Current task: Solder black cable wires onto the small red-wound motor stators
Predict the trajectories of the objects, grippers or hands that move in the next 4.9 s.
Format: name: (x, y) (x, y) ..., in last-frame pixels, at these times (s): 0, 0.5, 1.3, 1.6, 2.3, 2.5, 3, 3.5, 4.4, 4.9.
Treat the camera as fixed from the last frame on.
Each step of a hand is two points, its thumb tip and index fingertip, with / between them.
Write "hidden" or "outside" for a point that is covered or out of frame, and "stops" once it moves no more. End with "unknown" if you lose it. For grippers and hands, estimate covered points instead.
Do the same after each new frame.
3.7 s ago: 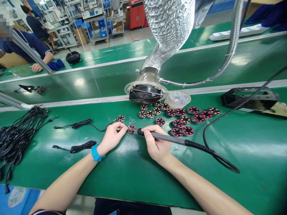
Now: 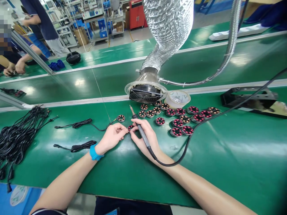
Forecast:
soldering iron: (141, 131) (165, 142) (161, 144) (163, 142) (140, 132) (136, 131) (138, 129) (137, 130) (135, 134) (150, 133)
coiled black cable: (83, 146) (83, 145) (84, 145) (83, 145) (83, 146) (82, 147) (79, 149) (81, 148) (82, 149) (79, 151)
left hand: (130, 130)/(127, 134) (130, 130)/(127, 134) (130, 130)/(127, 134) (130, 130)/(126, 134) (130, 130)/(127, 133) (129, 129)/(126, 133) (126, 131)/(124, 133) (128, 130)/(127, 133) (123, 122)/(124, 129) (114, 122)/(120, 118)
right hand: (134, 131)/(131, 121) (150, 134)/(145, 137) (146, 135)/(141, 140) (148, 133)/(143, 136) (132, 132)/(129, 119) (131, 132)/(126, 121) (132, 131)/(129, 120) (131, 133)/(128, 122) (132, 133)/(124, 124) (144, 128)/(139, 121)

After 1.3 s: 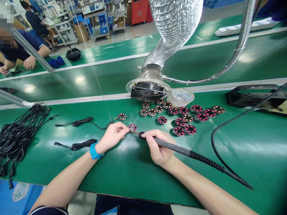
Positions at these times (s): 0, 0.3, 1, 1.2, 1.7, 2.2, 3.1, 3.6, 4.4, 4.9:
soldering iron: (164, 143) (165, 141) (142, 131) (137, 130) (140, 128) (138, 129) (136, 132) (152, 132) (150, 122) (150, 126)
red-wound stator: (133, 128) (133, 128) (133, 128) (132, 128) (134, 127) (134, 129) (127, 127) (131, 127) (117, 122) (86, 114)
copper-wound stator: (122, 116) (122, 116) (122, 116) (122, 116) (122, 116) (122, 116) (122, 116) (122, 116) (113, 115) (84, 110)
coiled black cable: (84, 144) (83, 144) (83, 144) (82, 145) (79, 147) (81, 147) (82, 147) (80, 149) (60, 158) (92, 110)
coiled black cable: (83, 121) (83, 121) (83, 121) (83, 121) (83, 121) (83, 121) (83, 121) (83, 121) (77, 125) (84, 94)
thin solder wire: (102, 96) (102, 96) (101, 96) (98, 93) (93, 89) (96, 90) (92, 93) (100, 89) outside outside
left hand: (132, 129)/(128, 133) (132, 129)/(127, 133) (131, 128)/(128, 132) (130, 127)/(127, 132) (128, 130)/(125, 131) (129, 129)/(128, 132) (124, 120)/(125, 127) (115, 120)/(121, 117) (127, 123)/(123, 116) (119, 72)/(115, 72)
right hand: (148, 135)/(143, 139) (150, 132)/(144, 135) (133, 131)/(130, 118) (132, 130)/(127, 119) (133, 130)/(130, 119) (132, 132)/(129, 121) (133, 132)/(126, 123) (146, 127)/(140, 119) (142, 128)/(141, 119) unknown

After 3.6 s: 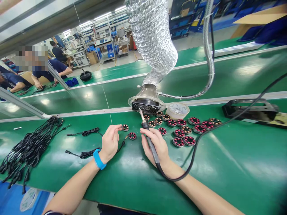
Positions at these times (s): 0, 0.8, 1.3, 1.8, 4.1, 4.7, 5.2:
soldering iron: (150, 140) (149, 132) (149, 135) (149, 139) hidden hidden (140, 142)
red-wound stator: (132, 136) (120, 131) (97, 123) (60, 110) stops
copper-wound stator: (125, 128) (117, 125) (96, 120) (54, 110) stops
coiled black cable: (89, 154) (69, 161) (92, 119) (3, 124) stops
coiled black cable: (90, 131) (84, 134) (88, 106) (0, 120) stops
thin solder wire: (108, 106) (45, 124) stops
left hand: (119, 130)/(124, 127) (130, 134)/(127, 127) (123, 90)/(120, 90) (113, 95)/(112, 95) (52, 144)/(53, 144) (58, 137)/(55, 134) (53, 139)/(55, 138)

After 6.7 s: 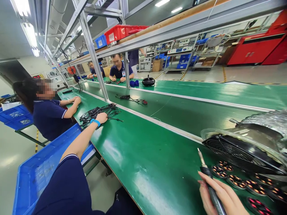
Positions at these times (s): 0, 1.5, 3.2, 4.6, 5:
soldering iron: (211, 188) (210, 190) (207, 194) (214, 182) (221, 178)
bunch of black cables: (102, 119) (103, 123) (99, 112) (132, 148) (132, 148)
left hand: (109, 119)/(107, 117) (109, 116)/(108, 117) (99, 105)/(99, 106) unknown
right hand: (201, 183)/(199, 172) (201, 184)/(196, 173) (201, 184)/(193, 171) (211, 184)/(205, 167) (220, 186)/(213, 165)

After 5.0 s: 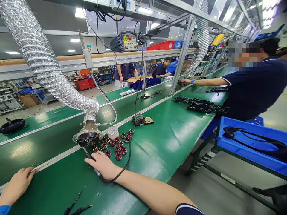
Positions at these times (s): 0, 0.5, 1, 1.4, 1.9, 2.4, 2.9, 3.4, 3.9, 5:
soldering iron: (92, 162) (91, 169) (93, 168) (93, 167) (91, 168) (89, 169) (89, 170) (91, 168) (91, 170) (91, 170)
copper-wound stator: hidden hidden (89, 170) (89, 170) (85, 174) stops
thin solder wire: (35, 162) (37, 156) (39, 151) (43, 154) (59, 160) (54, 156) stops
left hand: (33, 170)/(34, 172) (18, 170)/(23, 169) (37, 164)/(39, 166) (53, 167)/(56, 168) (82, 172)/(85, 169) (84, 170)/(84, 175) (85, 168)/(84, 175) (84, 168)/(83, 176) (83, 172)/(80, 180) (84, 179)/(82, 185)
right hand: (95, 167)/(85, 160) (91, 169)/(81, 167) (89, 170)/(83, 165) (89, 173)/(83, 163) (87, 178)/(81, 166) (88, 183)/(79, 167) (87, 184)/(79, 167) (88, 178)/(80, 167) stops

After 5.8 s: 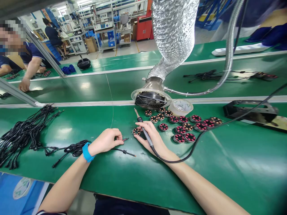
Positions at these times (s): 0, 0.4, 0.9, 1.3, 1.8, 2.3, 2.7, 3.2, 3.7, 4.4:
soldering iron: (145, 132) (144, 134) (142, 134) (144, 133) (147, 133) (147, 135) (148, 134) (143, 137) (146, 135) (140, 140)
bunch of black cables: (78, 149) (80, 148) (82, 148) (82, 148) (83, 150) (89, 145) (88, 147) (85, 147) stops
copper-wound stator: (136, 132) (135, 132) (133, 134) (134, 133) (136, 133) (137, 135) (138, 132) (134, 133) (133, 132) (131, 136)
left hand: (125, 142)/(120, 144) (129, 140)/(124, 141) (131, 140)/(126, 141) (130, 139)/(129, 139) (129, 139)/(132, 138) (132, 137)/(129, 138) (133, 135)/(131, 138) (132, 143)/(128, 147) (132, 139)/(130, 143) (130, 137)/(129, 140)
right hand: (137, 135)/(135, 124) (133, 135)/(132, 126) (131, 137)/(131, 128) (134, 134)/(134, 126) (134, 136)/(135, 124) (133, 137)/(135, 126) (137, 135)/(137, 126) (134, 136)/(132, 129) (134, 136)/(134, 127) (135, 137)/(129, 132)

